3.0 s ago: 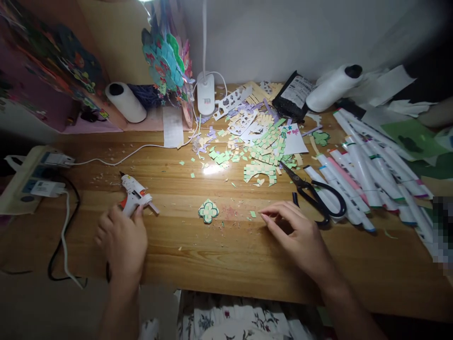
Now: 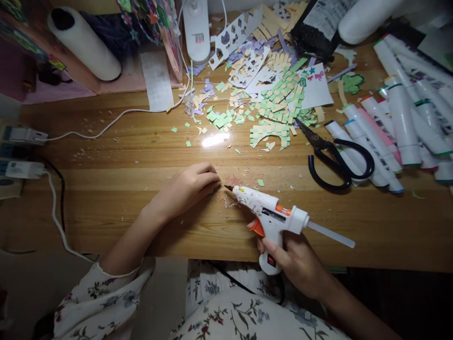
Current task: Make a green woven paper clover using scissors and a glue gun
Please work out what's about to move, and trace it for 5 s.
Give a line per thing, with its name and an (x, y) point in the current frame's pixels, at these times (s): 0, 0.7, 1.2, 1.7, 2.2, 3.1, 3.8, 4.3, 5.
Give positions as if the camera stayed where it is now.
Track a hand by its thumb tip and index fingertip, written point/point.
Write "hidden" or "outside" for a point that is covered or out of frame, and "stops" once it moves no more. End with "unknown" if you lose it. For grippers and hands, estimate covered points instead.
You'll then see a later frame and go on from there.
white hot glue gun: (272, 216) (266, 205) (266, 204) (266, 204) (266, 204) (272, 207) (281, 205) stops
right hand: (260, 236)/(250, 228) (259, 224)/(255, 231) (259, 224)/(258, 234) (259, 225)/(256, 232) (259, 224)/(254, 232) (262, 227)/(251, 221) (269, 226)/(254, 220) stops

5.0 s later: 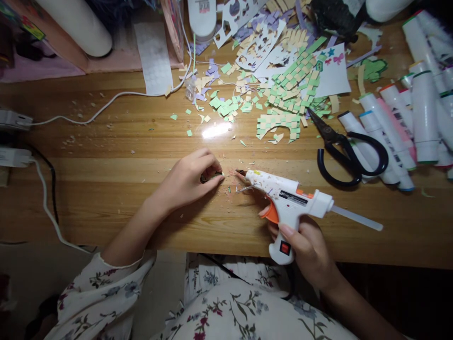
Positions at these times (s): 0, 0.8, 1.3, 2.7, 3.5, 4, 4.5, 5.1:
white hot glue gun: (290, 200) (290, 200) (290, 200) (291, 200) (254, 199) (108, 156) stops
green woven paper clover: (210, 176) (211, 177) (212, 177) (211, 175) (207, 177) (206, 179) (212, 175) (329, 122)
left hand: (221, 176)/(221, 175) (221, 178)/(225, 176) (222, 179)/(228, 176) (223, 177)/(224, 176) (244, 249)/(238, 220) (108, 185)/(106, 176) (148, 168)/(149, 152) (224, 105)/(229, 130)
right hand: (277, 221)/(259, 215) (277, 220)/(258, 213) (277, 219)/(258, 213) (277, 220)/(260, 215) (236, 234)/(225, 214) (215, 179)/(210, 173) (216, 170)/(215, 163) (338, 115)/(334, 114)

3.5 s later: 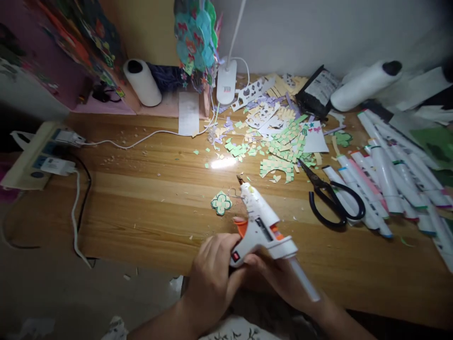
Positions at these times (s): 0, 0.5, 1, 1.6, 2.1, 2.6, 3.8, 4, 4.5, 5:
white hot glue gun: (260, 227) (144, 175) stops
green woven paper clover: (222, 203) (218, 205) (226, 202) (314, 175) (303, 179) (296, 180) (296, 180) (296, 180) (287, 181) (291, 198)
left hand: (251, 270)/(247, 243) (138, 199)/(137, 191) (183, 190)/(184, 178) (244, 156)/(245, 171) (269, 181)/(265, 182) (282, 186)/(260, 199) (269, 177)/(276, 181) (274, 182)/(266, 179) (268, 179)/(261, 199) (285, 205)/(273, 192)
right hand: (244, 257)/(234, 238) (225, 206)/(222, 200) (228, 198)/(229, 192) (318, 172)/(317, 169) (308, 177)/(308, 176) (274, 198)/(275, 195) (350, 153)/(356, 153) (324, 126)/(315, 125) (287, 189)/(280, 174) (288, 191)/(293, 188)

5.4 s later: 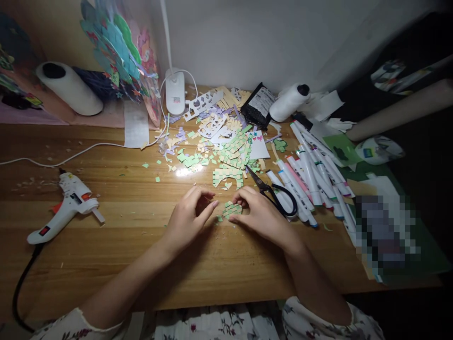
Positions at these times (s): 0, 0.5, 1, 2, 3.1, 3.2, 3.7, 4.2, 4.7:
green woven paper clover: (231, 211) (234, 233) (217, 205) (213, 206) (210, 204) (207, 201) (203, 199) (191, 197) (194, 198)
black scissors: (268, 192) (268, 192) (268, 192) (268, 192) (268, 192) (268, 192) (276, 201) (218, 225) (217, 228)
left hand: (217, 203)/(215, 201) (232, 215)/(229, 232) (220, 201)/(213, 206) (221, 204)/(214, 208) (220, 204)/(219, 207) (218, 201)/(216, 204) (215, 198)/(212, 199) (205, 193)/(200, 200) (208, 196)/(201, 202)
right hand: (231, 216)/(234, 206) (242, 223)/(237, 229) (225, 210)/(227, 206) (224, 206)/(222, 206) (231, 207)/(229, 198) (248, 198)/(247, 190) (267, 209)/(273, 205) (245, 233)/(209, 240) (238, 241)/(212, 246)

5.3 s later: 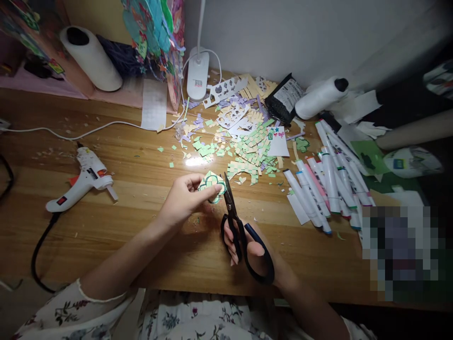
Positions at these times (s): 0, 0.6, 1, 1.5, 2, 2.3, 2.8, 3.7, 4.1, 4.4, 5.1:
green woven paper clover: (212, 187) (208, 191) (208, 193) (211, 186) (209, 189) (208, 192) (205, 196) (207, 186) (210, 194) (217, 221) (218, 240)
black scissors: (236, 225) (234, 231) (234, 230) (236, 226) (233, 229) (234, 234) (231, 240) (237, 237) (244, 241) (268, 262) (274, 266)
left hand: (227, 188)/(217, 191) (220, 198)/(211, 199) (218, 198)/(212, 202) (220, 192)/(216, 195) (218, 197)/(213, 198) (213, 203)/(206, 203) (208, 207)/(203, 208) (215, 196)/(210, 198) (217, 206)/(212, 204) (216, 235)/(210, 231) (215, 255)/(214, 250)
right hand: (260, 249)/(230, 241) (269, 255)/(227, 249) (266, 252)/(230, 250) (263, 249)/(232, 244) (268, 254)/(230, 249) (266, 261)/(234, 252) (268, 268)/(239, 256) (276, 266)/(233, 258) (280, 263)/(241, 265) (320, 286)/(284, 278) (313, 305)/(291, 271)

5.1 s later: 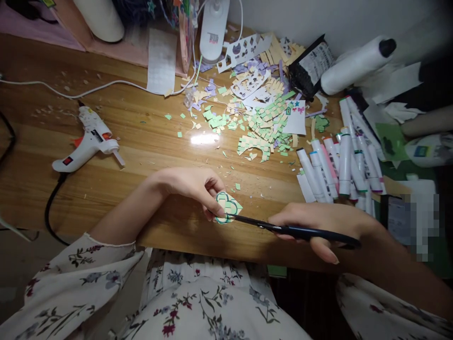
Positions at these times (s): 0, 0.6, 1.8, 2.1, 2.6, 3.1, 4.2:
green woven paper clover: (227, 207) (229, 209) (233, 162) (238, 160) (242, 169) (246, 173) (241, 173)
black scissors: (287, 230) (290, 230) (283, 193) (257, 198) (252, 200) (252, 205) (251, 209)
left hand: (224, 220)/(222, 216) (225, 222)/(224, 219) (239, 169)/(233, 170) (248, 164)/(240, 166) (256, 175)/(243, 175) (258, 178)/(247, 180) (251, 176)/(238, 180)
right hand: (323, 265)/(295, 240) (333, 277)/(303, 237) (329, 208)/(272, 219) (293, 221)/(241, 217) (288, 225)/(235, 217) (288, 237)/(232, 220) (281, 248)/(234, 226)

